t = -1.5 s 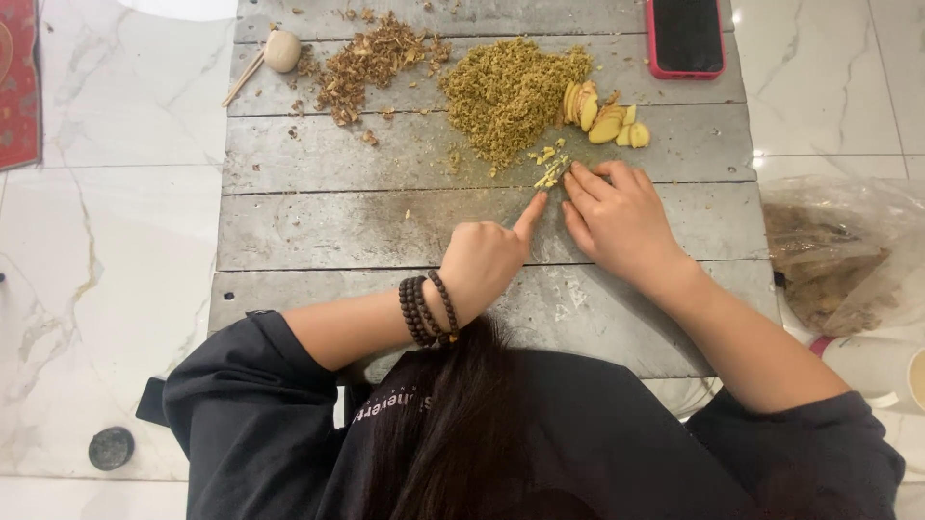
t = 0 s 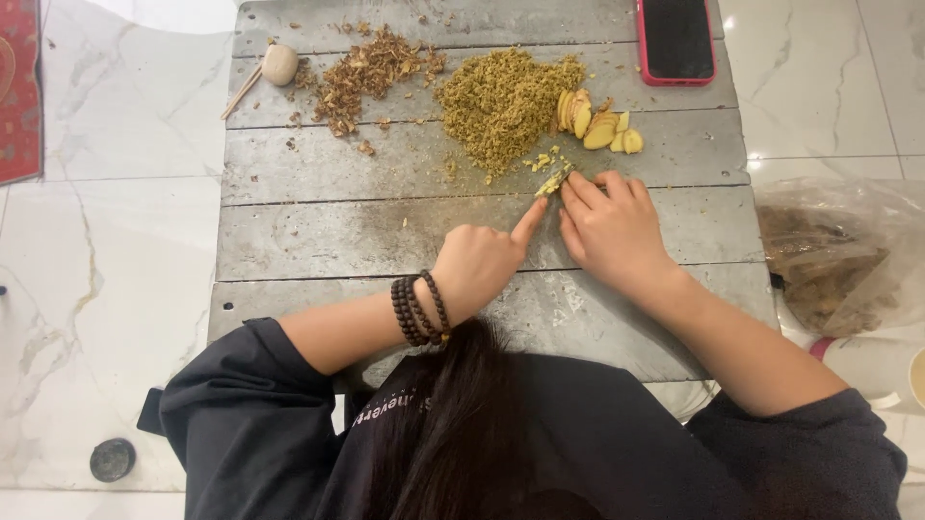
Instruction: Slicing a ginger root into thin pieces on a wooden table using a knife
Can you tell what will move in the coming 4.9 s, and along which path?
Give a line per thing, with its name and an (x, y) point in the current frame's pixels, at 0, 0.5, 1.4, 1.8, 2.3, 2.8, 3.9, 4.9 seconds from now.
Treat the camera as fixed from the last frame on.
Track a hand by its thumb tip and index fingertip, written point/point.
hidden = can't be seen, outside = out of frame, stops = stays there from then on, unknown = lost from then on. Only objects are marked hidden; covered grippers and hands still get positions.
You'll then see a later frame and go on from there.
knife with yellow handle: (552, 192) (556, 180) (561, 181) (557, 181) (559, 178) (560, 178) (559, 177) (554, 173)
left hand: (492, 246)/(535, 202) (503, 235)/(541, 186) (507, 231)/(547, 188) (501, 234)/(546, 188) stops
right hand: (565, 213)/(561, 187) (570, 213)/(571, 187) (571, 213)/(568, 191) (570, 213)/(567, 190) (574, 217)/(569, 191) (574, 215)/(570, 191) (574, 200)/(571, 176) (556, 198)/(557, 166)

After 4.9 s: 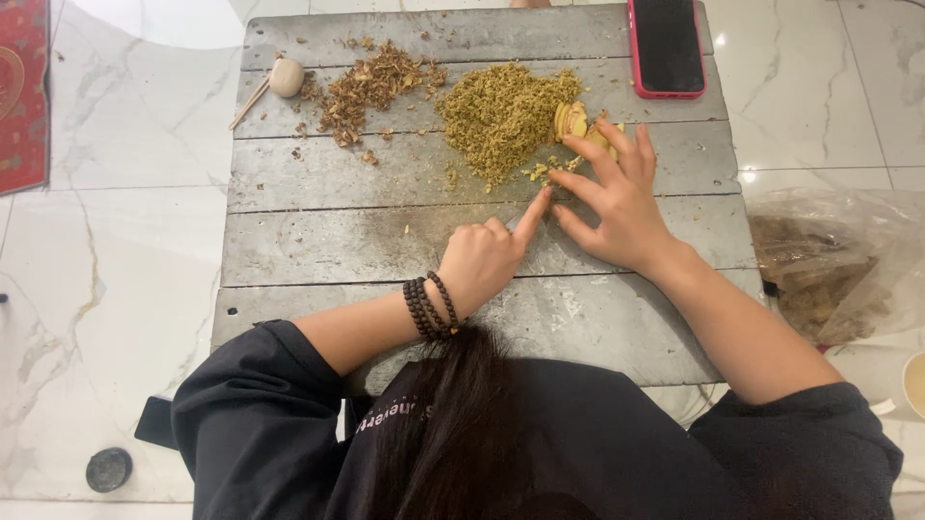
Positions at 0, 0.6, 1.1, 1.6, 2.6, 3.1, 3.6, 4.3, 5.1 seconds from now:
knife with yellow handle: (552, 183) (555, 183) (556, 186) (557, 187) (557, 189) (556, 188) (558, 187) (567, 216) (577, 220)
oval ginger slice: (595, 145) (595, 145) (595, 146) (593, 146) (593, 146) (592, 146) (598, 145) (585, 178) (575, 192)
left hand: (498, 239)/(547, 193) (500, 238)/(548, 192) (500, 240)/(548, 195) (501, 240)/(547, 195) (499, 241)/(549, 195) (499, 241)/(548, 196) (500, 240)/(549, 194) (559, 238)/(573, 174) (553, 240)/(579, 195)
right hand: (553, 208)/(554, 177) (609, 163)/(611, 123) (599, 165)/(595, 136) (595, 179)/(580, 168) (603, 172)/(586, 148) (601, 169)/(603, 139) (611, 153)/(607, 140) (596, 186)/(588, 162) (575, 210)/(557, 181)

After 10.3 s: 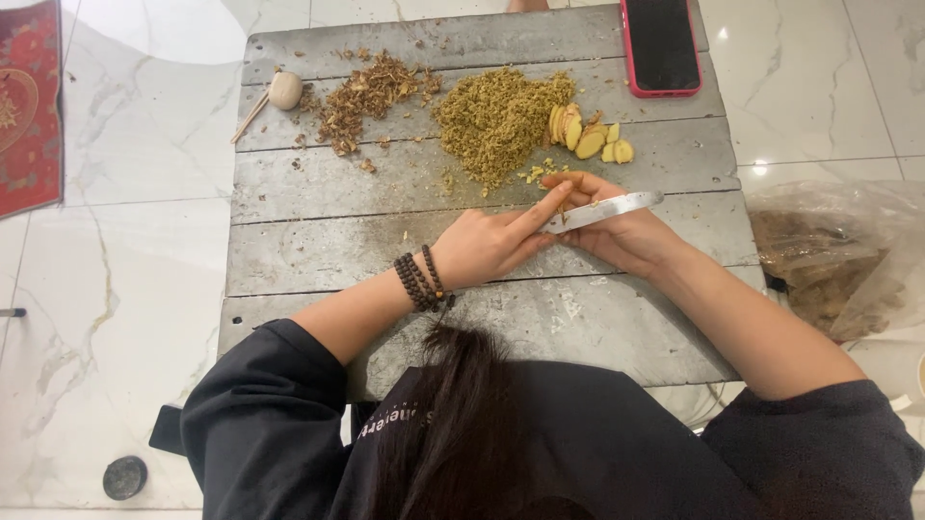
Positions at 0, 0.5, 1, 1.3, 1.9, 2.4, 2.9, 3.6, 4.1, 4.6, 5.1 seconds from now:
right hand: (565, 221)/(547, 182) (569, 214)/(558, 185) (568, 214)/(556, 186) (569, 216)/(561, 187) (571, 215)/(571, 186) (565, 218)/(566, 191) (568, 215)/(567, 190) (570, 214)/(571, 187) (569, 215)/(567, 191) stops

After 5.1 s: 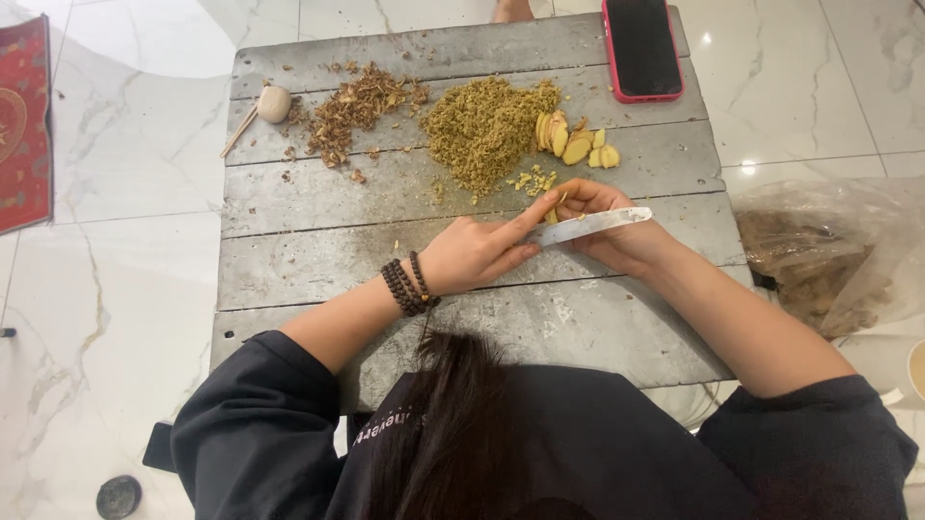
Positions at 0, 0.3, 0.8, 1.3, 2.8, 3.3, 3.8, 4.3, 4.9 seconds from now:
knife with yellow handle: (554, 233) (553, 231) (555, 221) (550, 229) (420, 156) (362, 119) (411, 120) (553, 216) (555, 214)
oval ginger slice: (554, 214) (555, 214) (556, 212) (558, 210) (558, 221) (559, 202) (563, 192) stops
left hand: (533, 251)/(554, 197) (532, 250)/(554, 197) (529, 240)/(556, 197) (531, 246)/(556, 197) (398, 120)/(407, 82) (372, 108)/(362, 86) (425, 109)/(367, 77) (542, 239)/(551, 170) (537, 237)/(557, 181)
right hand: (563, 213)/(556, 198) (565, 221)/(555, 202) (555, 228)/(552, 202) (556, 228)/(543, 177) (562, 215)/(545, 193) (568, 215)/(554, 187) (569, 212)/(552, 174) stops

